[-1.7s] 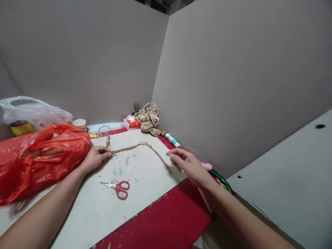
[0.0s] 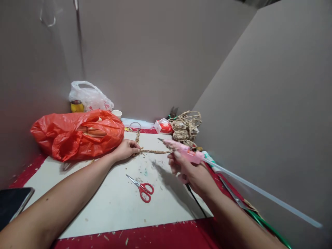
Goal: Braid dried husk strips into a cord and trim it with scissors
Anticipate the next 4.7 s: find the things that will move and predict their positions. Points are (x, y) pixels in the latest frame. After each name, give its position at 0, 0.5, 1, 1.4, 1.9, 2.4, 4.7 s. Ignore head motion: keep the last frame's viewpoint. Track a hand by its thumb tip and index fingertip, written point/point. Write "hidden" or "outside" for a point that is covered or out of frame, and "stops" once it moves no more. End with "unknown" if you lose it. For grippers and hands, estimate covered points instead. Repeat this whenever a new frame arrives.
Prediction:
pink hot glue gun: (187, 154) (164, 159) (165, 157) (162, 157) (161, 158) (159, 157) hidden
braided husk cord: (158, 152) (163, 151) (165, 150) (163, 150) stops
right hand: (174, 153)/(169, 159) (155, 161)/(155, 167) (155, 158)/(153, 154) (153, 160)/(152, 154) (153, 161)/(153, 164) (152, 160)/(151, 160) unknown

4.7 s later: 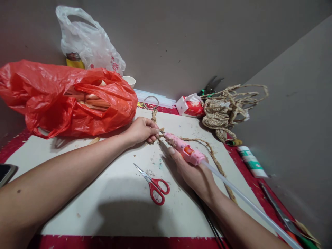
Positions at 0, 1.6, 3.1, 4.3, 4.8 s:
pink hot glue gun: hidden (248, 176) (277, 178) stops
braided husk cord: (187, 139) (188, 139) (203, 140) (198, 136) (197, 136)
left hand: (158, 131)/(159, 132) (156, 132)/(156, 133) (157, 136)/(161, 138) (164, 132)/(160, 134) (166, 132)/(160, 133)

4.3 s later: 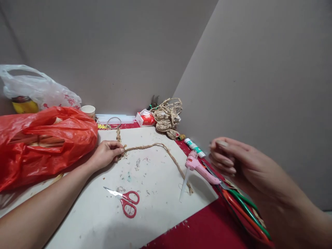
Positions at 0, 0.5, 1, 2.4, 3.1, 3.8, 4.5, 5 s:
pink hot glue gun: (196, 165) (196, 165) (196, 165) (196, 165) (196, 165) (196, 165) (196, 165) (201, 159)
right hand: (216, 142)/(214, 152) (212, 162)/(210, 170) (190, 153)/(191, 161) (162, 171)/(166, 178) (131, 152)/(125, 148) (129, 154)/(132, 156) (201, 170)/(200, 166) (204, 166)/(202, 167)

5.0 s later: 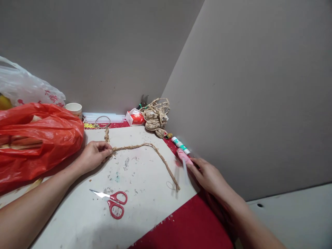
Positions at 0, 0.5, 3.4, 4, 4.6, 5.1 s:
pink hot glue gun: (184, 156) (153, 140) (119, 158) (125, 157) (122, 158) (126, 156)
right hand: (187, 163)/(186, 163) (166, 149)/(159, 150) (123, 160)/(132, 175) (126, 158)/(130, 170) (124, 160)/(132, 175) unknown

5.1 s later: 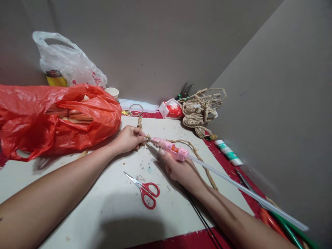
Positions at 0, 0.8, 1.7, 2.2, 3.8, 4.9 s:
pink hot glue gun: (180, 148) (195, 146) (210, 140) (206, 142) hidden (184, 147)
braided husk cord: (174, 140) (155, 139) (165, 139) (159, 139) (178, 140) (180, 139)

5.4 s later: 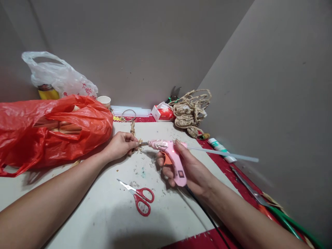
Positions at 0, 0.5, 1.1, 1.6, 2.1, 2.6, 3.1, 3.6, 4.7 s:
pink hot glue gun: (171, 152) (183, 154) (194, 155) stops
braided husk cord: (146, 144) (162, 144) (163, 144) (175, 143) (174, 143) (178, 143) (173, 143) stops

